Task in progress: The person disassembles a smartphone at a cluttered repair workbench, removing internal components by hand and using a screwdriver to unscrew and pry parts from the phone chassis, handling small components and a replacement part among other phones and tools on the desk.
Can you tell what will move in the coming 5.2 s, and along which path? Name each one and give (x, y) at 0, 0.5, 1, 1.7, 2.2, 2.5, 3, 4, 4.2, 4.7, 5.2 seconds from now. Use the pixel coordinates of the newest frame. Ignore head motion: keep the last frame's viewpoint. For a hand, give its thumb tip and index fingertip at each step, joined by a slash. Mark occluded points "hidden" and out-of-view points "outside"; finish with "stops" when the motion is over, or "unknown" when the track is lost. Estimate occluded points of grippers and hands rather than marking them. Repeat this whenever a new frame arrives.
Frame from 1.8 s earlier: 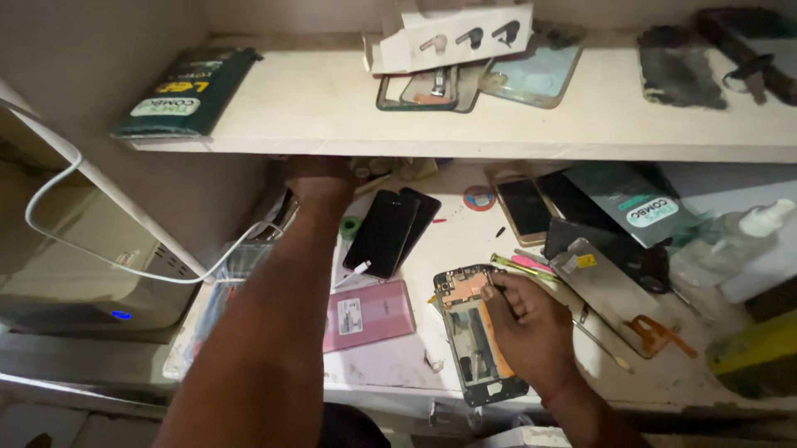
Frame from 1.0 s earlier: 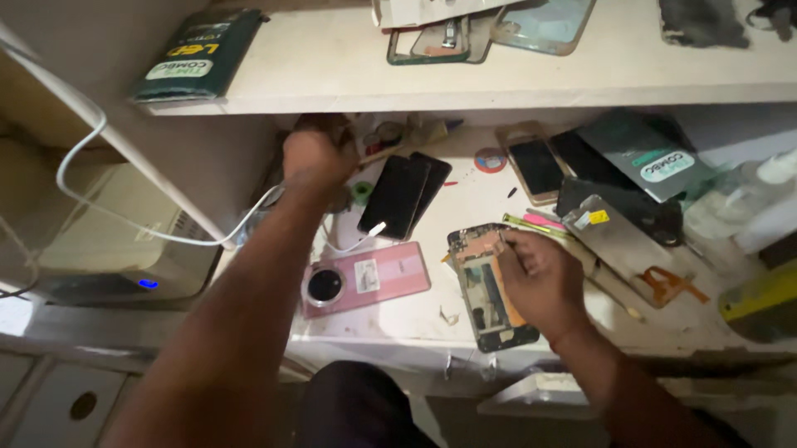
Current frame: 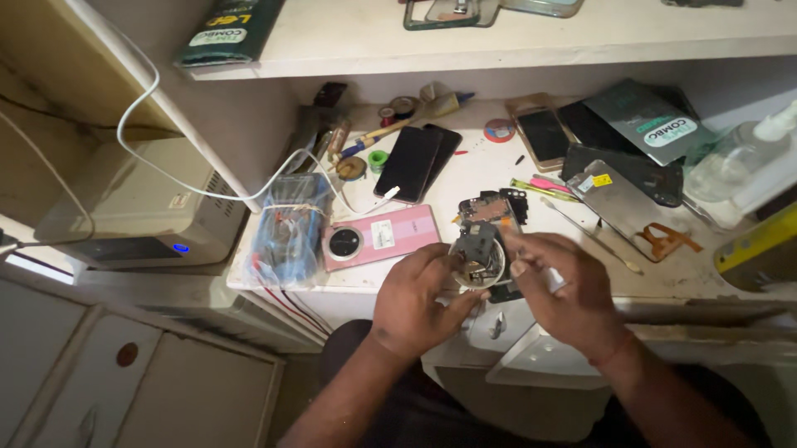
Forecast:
small round plastic parts container: (477, 263) (469, 265) (464, 261) (464, 263) (464, 260) (464, 258) (462, 255) (461, 260) (463, 259) (464, 259) (457, 257)
black plastic motherboard cover: (477, 241) (470, 246) (464, 245) (459, 246) (459, 239) (458, 236) (454, 232) (456, 243) (453, 242) (495, 224) (481, 278)
left hand: (481, 299)/(461, 264) (476, 293)/(436, 229) (472, 289)/(444, 235) (472, 290)/(442, 237) (481, 286)/(444, 238) (482, 282)/(443, 234) (482, 281)/(436, 232) (474, 289)/(441, 236) (472, 289)/(443, 235) (482, 288)/(434, 234) (472, 288)/(432, 232)
right hand: (519, 268)/(510, 236) (502, 274)/(498, 249) (491, 278)/(493, 259) (470, 290)/(469, 275) (489, 260)/(493, 244) (492, 251)/(500, 240) (488, 249)/(496, 240) (480, 280)/(478, 268) (474, 275)/(474, 212) (501, 235)/(504, 231) (471, 278)/(466, 262)

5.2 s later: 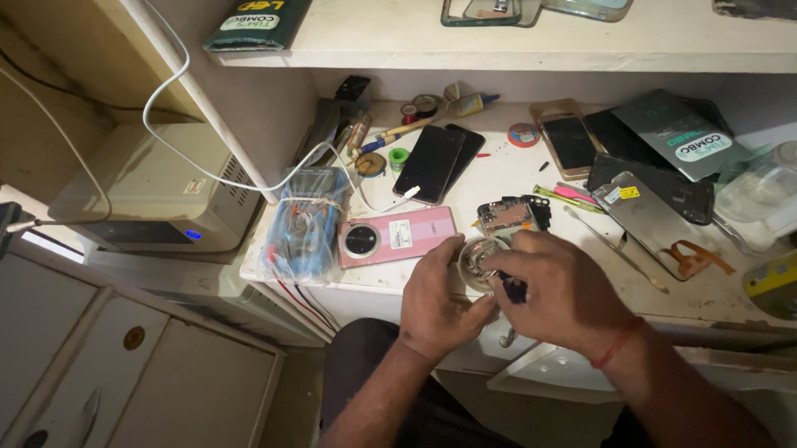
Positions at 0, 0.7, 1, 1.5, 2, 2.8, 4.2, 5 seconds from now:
black plastic motherboard cover: (513, 287) (579, 250) (578, 252) (629, 226) (574, 265) stops
metal tweezers: hidden hidden hidden hidden hidden hidden (622, 231) (594, 308)
left hand: (494, 295)/(457, 236) (504, 294)/(459, 238) (503, 294)/(462, 238) (500, 288)/(456, 238) (497, 288)/(455, 238) (503, 288)/(458, 240) stops
right hand: (496, 285)/(492, 269) (591, 219)/(578, 226) (576, 229)/(574, 230) (632, 200)/(620, 204) (555, 250)/(590, 241) (591, 188)/(578, 174) (636, 221)/(646, 221) (585, 308)/(595, 295)

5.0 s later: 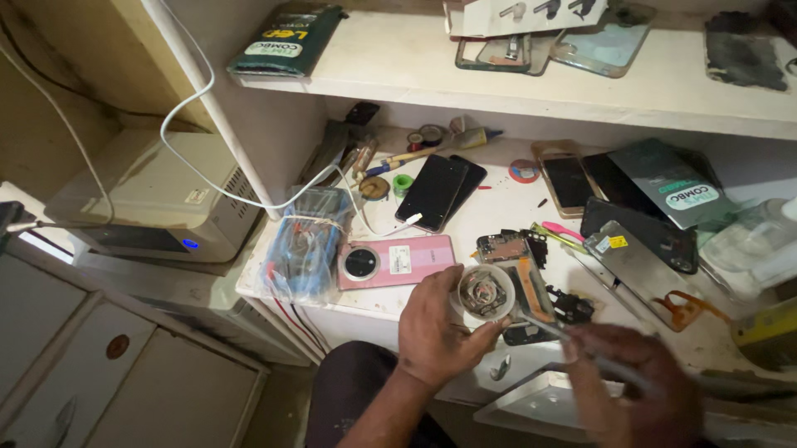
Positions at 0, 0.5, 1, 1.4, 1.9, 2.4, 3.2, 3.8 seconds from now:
metal tweezers: (585, 352) (545, 356) (533, 348) (524, 340) (525, 336) (536, 336) (579, 327) (566, 320)
right hand: (576, 351)/(586, 339) (522, 353)/(534, 337) (512, 344)/(531, 333) (507, 340)/(528, 328) (508, 337)/(527, 326) (522, 337)/(538, 327) (563, 324)/(570, 326) (548, 325)/(561, 309)

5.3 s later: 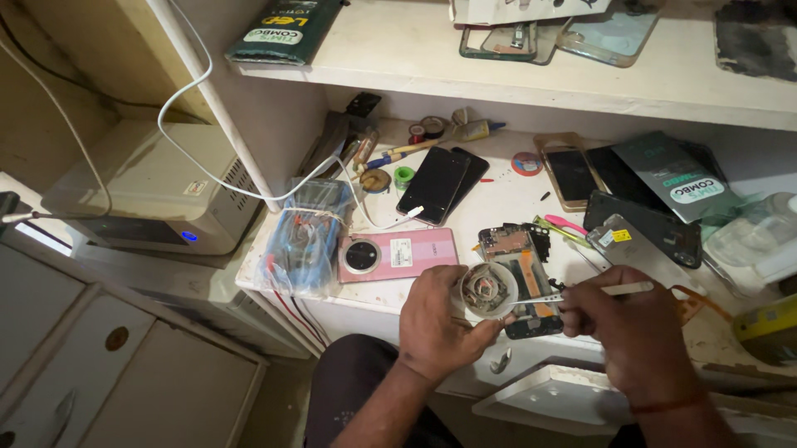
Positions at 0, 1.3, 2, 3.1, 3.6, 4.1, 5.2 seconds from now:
small round plastic parts container: (488, 290) (456, 233) (411, 139) stops
metal tweezers: (583, 294) (624, 297) (611, 304) (613, 292) (604, 296) (605, 295) (559, 290)
left hand: (504, 318)/(464, 271) (475, 264)/(427, 214) (426, 152)/(398, 139) (512, 263)/(521, 257) (529, 284)/(534, 289) (526, 279)/(532, 291) (513, 271)/(520, 288)
right hand: (576, 298)/(581, 302) (630, 293)/(633, 295) (608, 317)/(600, 308) (608, 313)/(604, 299) (603, 293)/(603, 297) (609, 303)/(598, 299) (535, 286)/(531, 272)

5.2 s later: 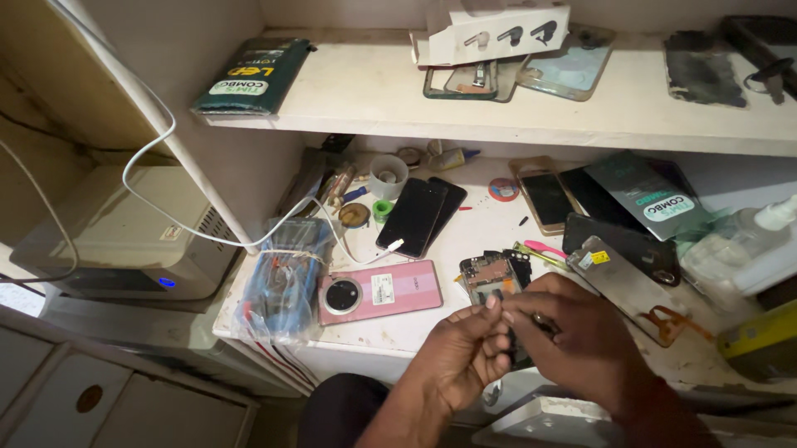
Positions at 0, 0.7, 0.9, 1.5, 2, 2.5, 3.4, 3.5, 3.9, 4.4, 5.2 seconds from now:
opened smartphone chassis: (496, 292) (504, 316) (504, 315) (501, 321) (514, 367) (507, 374) (508, 380) stops
metal tweezers: (538, 320) (544, 312) (534, 318) (540, 330) (522, 306) (515, 306) (503, 308) (502, 309) (502, 310) (503, 311) (518, 292)
left hand: (493, 300)/(502, 317) (482, 270)/(449, 264) (482, 287)/(463, 271) (470, 291)/(457, 283) (494, 313)/(486, 311) (495, 321)/(492, 314) (496, 322)/(493, 322) (497, 325)/(493, 322) (497, 324)/(495, 324) (500, 326)/(498, 324) (504, 331)/(502, 319)
right hand: (514, 316)/(509, 303) (532, 315)/(536, 308) (526, 319)/(530, 314) (530, 331)/(534, 314) (502, 308)/(503, 300) (497, 311)/(495, 302) (506, 315)/(491, 302) (505, 317)/(490, 304) (508, 308)/(488, 301) (508, 315)/(492, 303) (502, 307)/(501, 302)

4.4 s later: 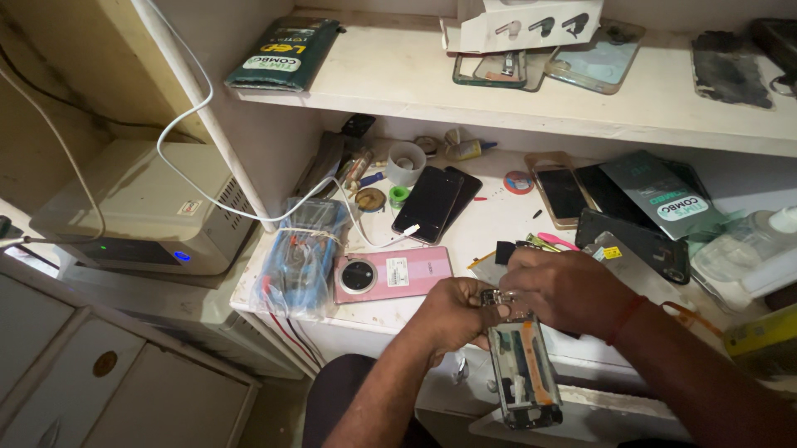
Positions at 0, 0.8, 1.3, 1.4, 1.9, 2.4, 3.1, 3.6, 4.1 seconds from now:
metal tweezers: (513, 297) (528, 280) (533, 274) (532, 274) (531, 271) (532, 290) (515, 303) (535, 292) (542, 284)

